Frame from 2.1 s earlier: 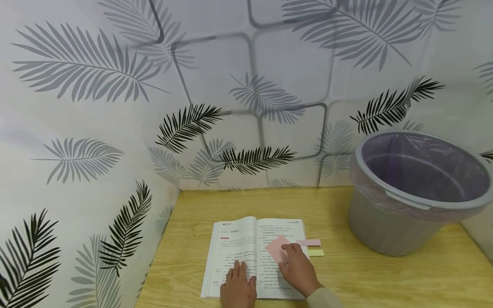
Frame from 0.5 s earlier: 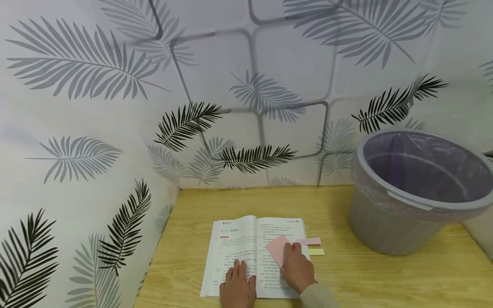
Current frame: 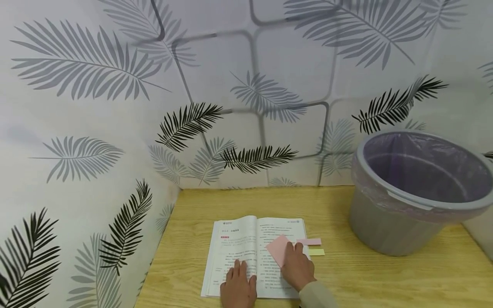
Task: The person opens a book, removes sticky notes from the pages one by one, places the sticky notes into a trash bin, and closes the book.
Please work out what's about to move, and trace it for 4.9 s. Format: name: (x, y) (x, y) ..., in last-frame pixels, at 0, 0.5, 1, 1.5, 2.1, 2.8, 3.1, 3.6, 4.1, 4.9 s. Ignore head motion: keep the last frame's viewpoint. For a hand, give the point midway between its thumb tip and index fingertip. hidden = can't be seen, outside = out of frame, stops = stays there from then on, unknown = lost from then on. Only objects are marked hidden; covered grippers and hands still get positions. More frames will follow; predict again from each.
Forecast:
square pink sticky note: (280, 249) (277, 253) (275, 254) stops
right hand: (286, 247) (286, 247) (284, 251) (280, 248) (280, 244) (273, 239) (273, 242) stops

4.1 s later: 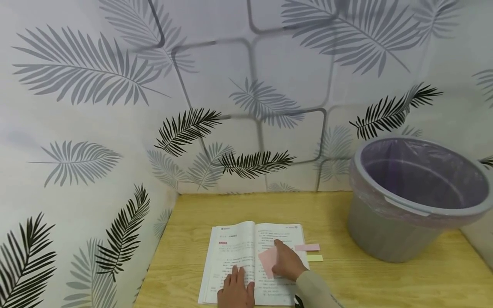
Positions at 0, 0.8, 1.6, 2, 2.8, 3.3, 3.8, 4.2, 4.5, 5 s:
square pink sticky note: (270, 262) (271, 261) (271, 262) (271, 262) (271, 264) (272, 265) (274, 259) (277, 254) (276, 244) (288, 236)
right hand: (274, 246) (275, 248) (276, 250) (276, 251) (275, 254) (274, 253) (276, 248) (278, 243) (277, 234) (290, 223)

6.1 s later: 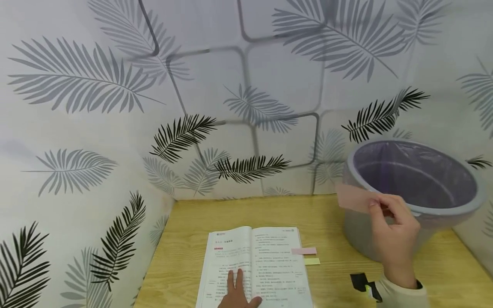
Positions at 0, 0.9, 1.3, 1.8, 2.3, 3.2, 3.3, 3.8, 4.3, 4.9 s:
square pink sticky note: (359, 199) (415, 192) (430, 184) (418, 193) (417, 196) hidden hidden hidden hidden hidden
right hand: (363, 195) (424, 185) (433, 183) (424, 188) (421, 192) (419, 189) (419, 190) (414, 193) (384, 199) (335, 219)

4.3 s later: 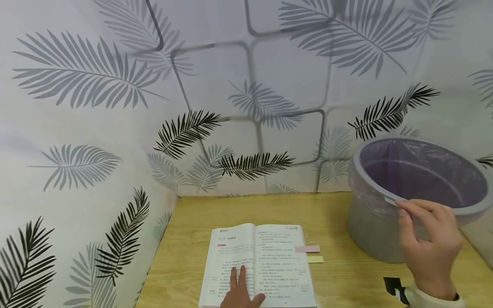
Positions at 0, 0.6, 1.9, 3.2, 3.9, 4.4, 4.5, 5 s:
right hand: (392, 199) (341, 217) (313, 236) (312, 238) (308, 239) stops

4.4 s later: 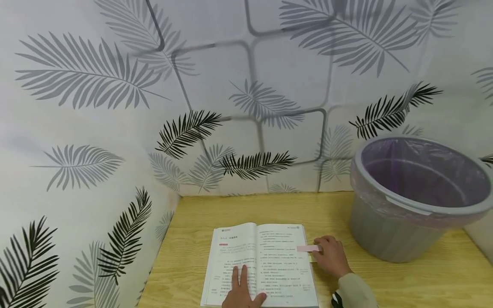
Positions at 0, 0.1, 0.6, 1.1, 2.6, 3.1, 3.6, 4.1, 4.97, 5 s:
narrow pink sticky strip: (309, 248) (309, 248) (309, 248) (309, 247) (310, 247) (310, 247) (311, 247) (312, 244) (315, 227) (315, 227)
right hand: (310, 239) (310, 239) (308, 239) (311, 239) (314, 240) (314, 240) (316, 239) (316, 238) (318, 222) (319, 222)

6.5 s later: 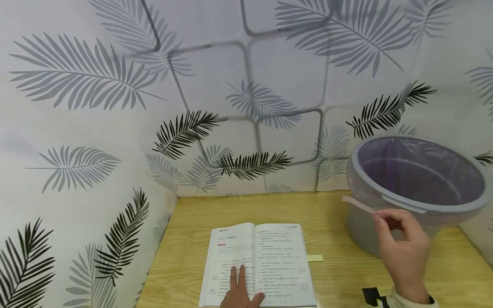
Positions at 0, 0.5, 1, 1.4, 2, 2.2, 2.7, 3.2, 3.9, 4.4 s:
narrow pink sticky strip: (360, 205) (402, 198) (421, 196) (417, 201) (415, 198) (414, 197) (412, 198) hidden hidden hidden
right hand: (368, 209) (411, 203) (431, 203) (425, 202) (423, 202) (423, 201) (422, 199) (421, 198) (398, 206) (356, 216)

